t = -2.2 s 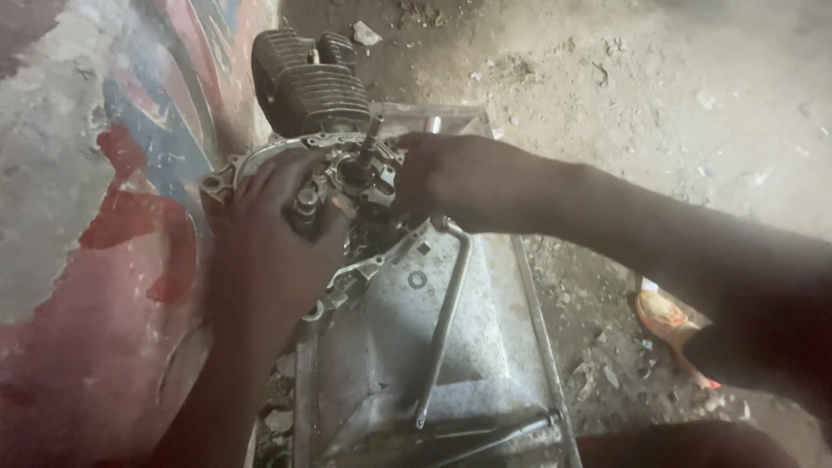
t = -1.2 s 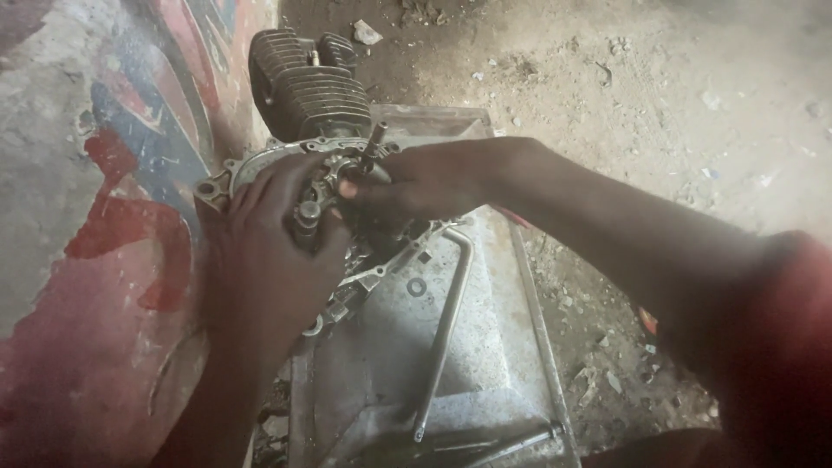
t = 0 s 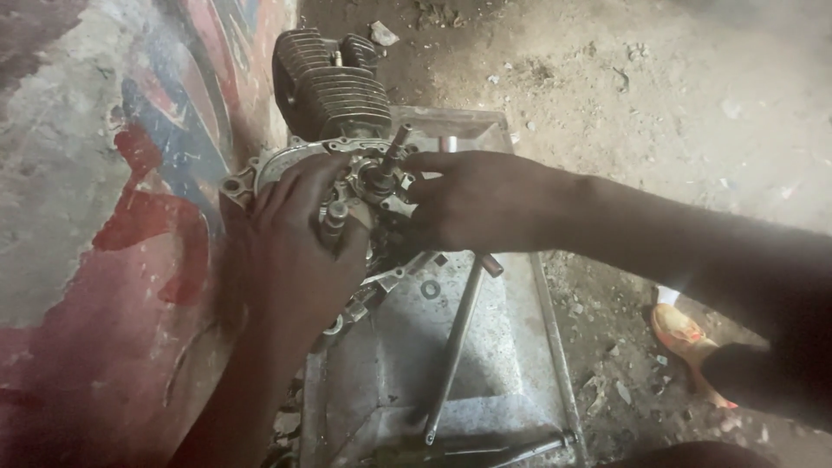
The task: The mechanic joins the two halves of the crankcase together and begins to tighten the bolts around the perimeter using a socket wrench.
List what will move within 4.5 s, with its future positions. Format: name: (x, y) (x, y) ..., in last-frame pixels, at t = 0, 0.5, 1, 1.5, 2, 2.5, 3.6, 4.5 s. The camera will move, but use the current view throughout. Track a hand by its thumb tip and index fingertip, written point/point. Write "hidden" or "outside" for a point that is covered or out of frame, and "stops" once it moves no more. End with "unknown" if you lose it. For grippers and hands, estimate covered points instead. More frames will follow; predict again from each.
three-way metal socket wrench: (449, 208) (433, 215) (423, 203) (448, 198) (436, 198) (444, 222) (421, 218) (416, 233)
left hand: (356, 213)/(351, 162) (355, 216)/(352, 163) (349, 228)/(350, 157) (358, 227)/(353, 161) (354, 231)/(354, 164) (347, 220)/(357, 160) (340, 232)/(356, 159) (337, 234)/(362, 178)
right hand: (435, 248)/(405, 249) (430, 221)/(419, 238) (421, 229)/(408, 237) (454, 267)/(401, 267) (407, 259)/(424, 246) (423, 224)/(430, 229) (394, 238)/(390, 215) (399, 262)/(392, 236)

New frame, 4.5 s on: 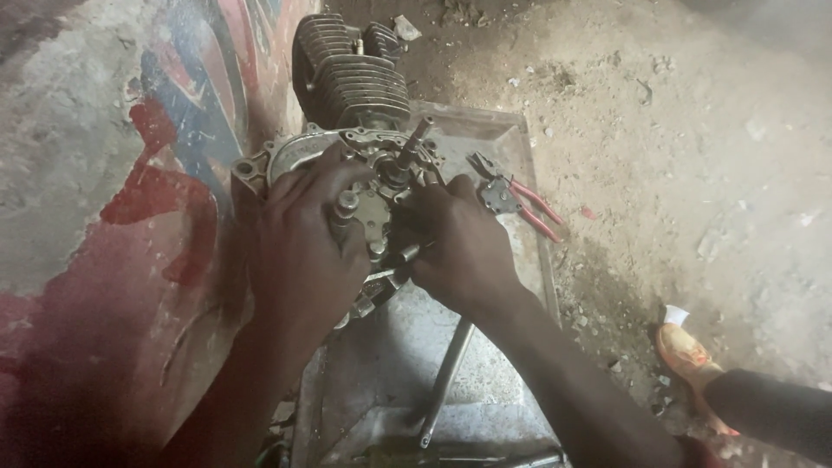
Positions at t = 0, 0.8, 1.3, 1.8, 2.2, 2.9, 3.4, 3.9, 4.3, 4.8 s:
three-way metal socket wrench: (422, 237) (445, 238) (444, 253) (443, 257) (438, 268) (424, 282) (412, 264) (404, 243) (418, 215) (424, 200)
left hand: (343, 232)/(372, 178) (367, 227)/(335, 128) (363, 234)/(343, 137) (360, 229)/(344, 139) (356, 227)/(341, 138) (347, 228)/(348, 139) (356, 218)/(337, 129) (358, 220)/(336, 128) (364, 219)/(334, 129) (362, 224)/(329, 131)
right hand: (403, 266)/(398, 239) (402, 230)/(406, 249) (406, 237)/(408, 238) (406, 241)/(410, 246) (409, 250)/(405, 244) (408, 271)/(398, 242) (393, 240)/(391, 229) (389, 259)/(388, 240) (393, 216)/(387, 230) (389, 209)/(386, 216)

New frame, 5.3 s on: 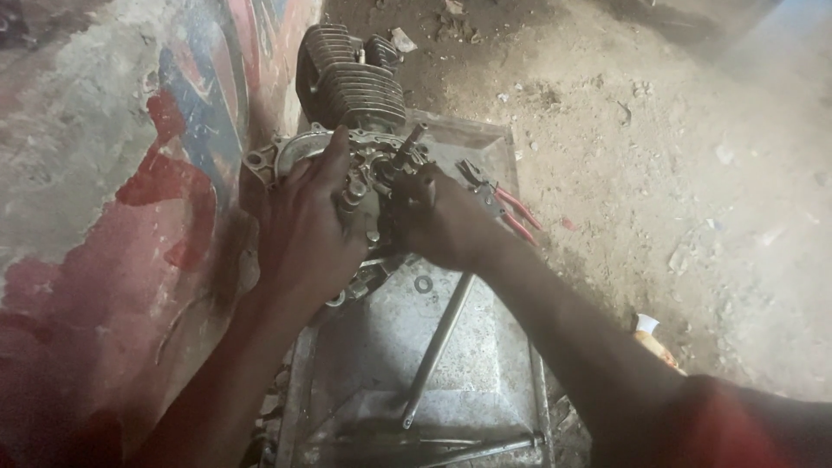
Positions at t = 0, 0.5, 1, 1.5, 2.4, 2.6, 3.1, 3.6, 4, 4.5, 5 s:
three-way metal socket wrench: (421, 192) (427, 188) (448, 184) (432, 190) (443, 196) (439, 201) (446, 190) (461, 214) (442, 214) (438, 209) (452, 209)
left hand: (370, 200)/(342, 125) (372, 203)/(333, 125) (360, 215)/(336, 124) (369, 210)/(333, 127) (377, 212)/(337, 125) (383, 215)/(339, 124) (374, 227)/(337, 125) (375, 224)/(341, 130) (381, 219)/(343, 127) (366, 221)/(345, 125) (366, 223)/(345, 126)
right hand: (377, 217)/(390, 229) (387, 212)/(384, 227) (413, 212)/(407, 218) (419, 192)/(430, 210) (422, 219)/(434, 222) (419, 223)/(420, 225) (428, 240)/(425, 231) (408, 246)/(420, 251) (409, 222)/(438, 237) (406, 223)/(435, 235) (396, 214)/(412, 218)

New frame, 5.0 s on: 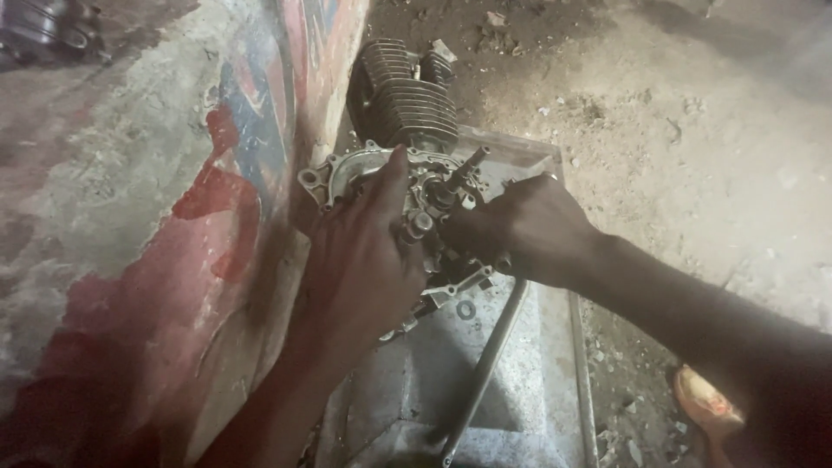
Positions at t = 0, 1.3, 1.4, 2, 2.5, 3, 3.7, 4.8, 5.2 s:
three-way metal socket wrench: (501, 231) (482, 214) (472, 209) (500, 242) (494, 223) (498, 202) (500, 219) (508, 201) (499, 205)
left hand: (412, 241)/(397, 144) (414, 239)/(401, 148) (417, 239)/(402, 150) (422, 244)/(402, 146) (428, 238)/(403, 147) (438, 243)/(407, 148) stops
right hand: (442, 234)/(458, 238) (453, 238)/(475, 250) (453, 232)/(462, 231) (468, 275)/(452, 267) (468, 251)/(477, 247) (480, 243)/(489, 260) (453, 270)/(450, 273) (497, 249)/(511, 273) (489, 250)/(493, 266)

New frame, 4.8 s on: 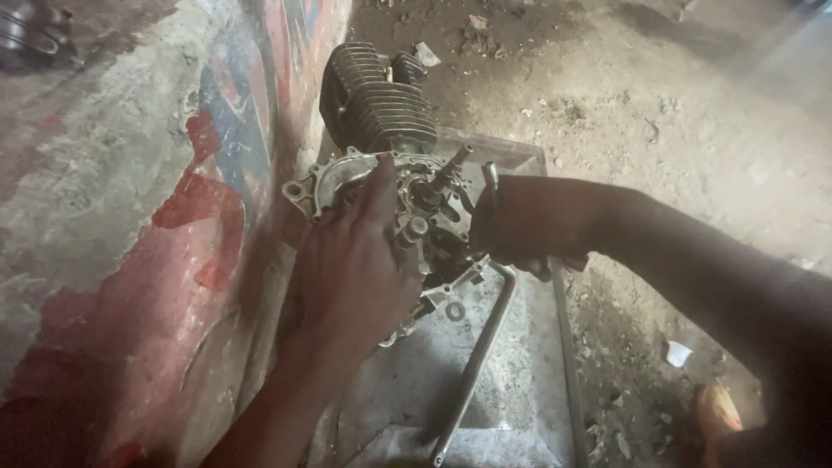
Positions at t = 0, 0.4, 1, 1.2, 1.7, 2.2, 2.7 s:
three-way metal socket wrench: (491, 199) (483, 204) (471, 209) (471, 214) (474, 220) stops
right hand: (482, 246)/(497, 269) (474, 247)/(478, 264) (450, 254)/(441, 266) (446, 257)/(447, 265) (445, 249)/(446, 264) (443, 250)/(450, 265) (447, 251)/(453, 262)

